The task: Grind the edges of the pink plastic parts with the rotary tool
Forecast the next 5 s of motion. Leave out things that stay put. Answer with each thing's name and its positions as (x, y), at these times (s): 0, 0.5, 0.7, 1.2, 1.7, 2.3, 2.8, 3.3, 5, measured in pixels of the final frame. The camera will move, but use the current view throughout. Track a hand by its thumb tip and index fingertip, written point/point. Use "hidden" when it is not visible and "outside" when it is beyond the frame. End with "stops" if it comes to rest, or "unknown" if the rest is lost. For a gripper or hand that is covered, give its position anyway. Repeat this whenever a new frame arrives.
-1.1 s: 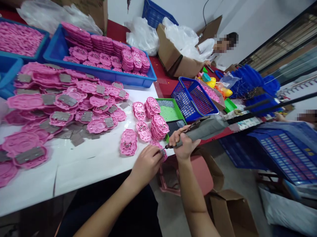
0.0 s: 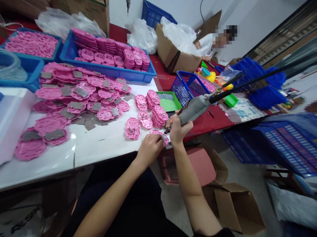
gray electric rotary tool: (191, 112) (224, 110) (226, 105) (222, 107) (220, 106) (225, 115) (216, 119) (211, 119) (195, 119)
left hand: (164, 143)/(164, 142) (165, 144)/(164, 141) (164, 144)/(166, 139) (166, 145)/(165, 142) (165, 144)/(166, 139) (167, 140)/(166, 133) (164, 138)/(165, 137) (166, 141)/(166, 141) (164, 140)/(164, 141)
right hand: (174, 114)/(175, 114) (201, 109)/(203, 109) (209, 104)/(210, 105) (206, 105)/(207, 106) (204, 105)/(206, 107) (203, 114)/(202, 110) (193, 122)/(193, 115) (190, 121)/(190, 116) (173, 120)/(177, 119)

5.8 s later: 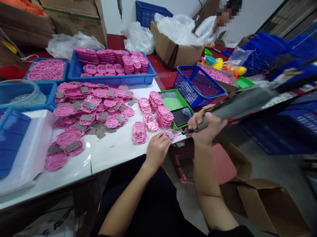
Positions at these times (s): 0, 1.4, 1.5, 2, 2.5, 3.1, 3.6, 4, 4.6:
gray electric rotary tool: (233, 109) (237, 128) (234, 127) (234, 122) (224, 124) (220, 123) (220, 124) (216, 125) (220, 121)
small gray metal plate: hidden (99, 127) (103, 132) (118, 144) (119, 143) (124, 149) (127, 154) (132, 154) hidden
left hand: (171, 142)/(171, 142) (111, 137)/(110, 128) (113, 141)/(112, 132) (119, 148)/(118, 142) (121, 145)/(123, 142) (121, 158)/(129, 145) (124, 159)/(131, 157) (132, 157)/(137, 152) (139, 137)/(142, 136)
right hand: (204, 112)/(203, 110) (213, 132)/(209, 126) (209, 131)/(206, 126) (206, 129)/(205, 123) (206, 127)/(204, 123) (204, 126)/(201, 120) (203, 128)/(200, 122) (203, 127)/(200, 121) (201, 125)/(200, 120)

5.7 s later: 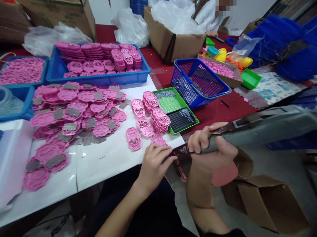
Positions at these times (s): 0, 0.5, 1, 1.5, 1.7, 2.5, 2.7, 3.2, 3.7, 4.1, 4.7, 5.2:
gray electric rotary tool: (250, 134) (252, 145) (255, 150) (223, 130) (221, 128) (221, 128) (219, 127) (212, 133) (201, 130) (257, 113) (240, 98) (237, 98)
left hand: (174, 157)/(174, 151) (173, 161)/(175, 159) (174, 162)/(176, 159) (166, 152)/(168, 149) (165, 152)/(168, 150) (165, 152)/(168, 149) (165, 151)/(168, 148) (165, 152)/(167, 150) (165, 153)/(166, 151) (163, 154)/(166, 147) (160, 156)/(166, 152) (162, 157)/(167, 154)
right hand: (217, 138)/(214, 131) (226, 147)/(218, 138) (227, 152)/(218, 143) (189, 133)/(188, 130) (190, 133)/(189, 129) (189, 131)/(188, 129) (188, 132)/(187, 129) (181, 136)/(181, 132) (170, 136)/(173, 131) (227, 110)/(225, 110) (217, 97)/(216, 99) (215, 98)/(216, 99)

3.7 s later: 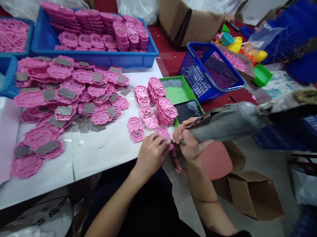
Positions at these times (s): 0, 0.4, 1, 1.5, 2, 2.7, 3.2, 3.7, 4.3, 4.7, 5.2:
gray electric rotary tool: (220, 125) (291, 109) (265, 92) (261, 91) (252, 132) (223, 135) (281, 125) (268, 90) (262, 90) (285, 98) (255, 125)
small gray metal plate: (167, 142) (165, 142) hidden hidden (168, 145) (166, 145) (167, 143) (170, 137) stops
left hand: (169, 146)/(170, 144) (166, 147)/(170, 141) (164, 149)/(169, 145) (165, 150)/(170, 147) (166, 150)/(169, 139) (165, 148)/(168, 137) (167, 150)/(169, 146) (173, 146)/(175, 139) (173, 146)/(175, 139) (173, 144)/(176, 136) (172, 143)/(172, 142)
right hand: (182, 129)/(184, 124) (251, 104)/(248, 105) (236, 90)/(234, 92) (233, 90)/(234, 92) (199, 133)/(200, 128) (182, 136)/(180, 138) (237, 122)/(231, 113) (238, 89)/(239, 89) (232, 91)/(233, 90) (244, 96)/(242, 96) (209, 129)/(209, 121)

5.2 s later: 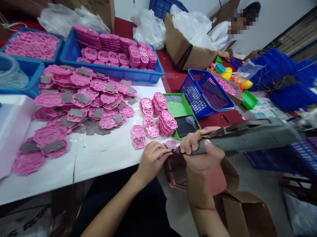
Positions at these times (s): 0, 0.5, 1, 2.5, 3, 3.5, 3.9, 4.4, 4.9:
gray electric rotary tool: (238, 140) (233, 143) (226, 140) (248, 136) (238, 139) (236, 141) (217, 126) (208, 121) (199, 118)
left hand: (171, 153)/(171, 152) (171, 154)/(173, 150) (169, 151)/(172, 147) (173, 149)/(170, 150) (174, 151)/(171, 151) (173, 150)/(172, 151) (172, 154)/(171, 142) (171, 153)/(170, 154) (171, 153)/(169, 155)
right hand: (205, 141)/(205, 134) (205, 142)/(203, 138) (200, 138)/(198, 137) (212, 136)/(212, 130) (204, 138)/(205, 133) (204, 140)/(204, 135) (194, 124)/(194, 122) (185, 120)/(186, 120) (181, 126)/(180, 121)

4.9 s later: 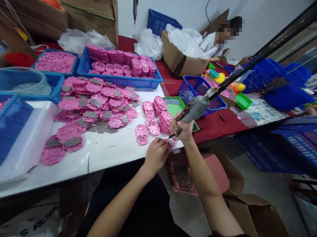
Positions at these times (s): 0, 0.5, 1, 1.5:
gray electric rotary tool: (192, 113) (238, 121) (238, 127) (237, 128)
pink plastic part: (168, 143) (146, 143) (115, 100) hidden
small gray metal plate: (171, 142) (149, 142) hidden hidden
pink plastic part: (142, 134) (142, 134) (142, 134) (145, 141)
left hand: (172, 149)/(170, 150) (147, 147)/(143, 149) (125, 106)/(123, 102) (152, 151)/(152, 132)
right hand: (177, 120)/(177, 117) (227, 125)/(217, 122) (222, 128)/(216, 122) (221, 131)/(216, 126)

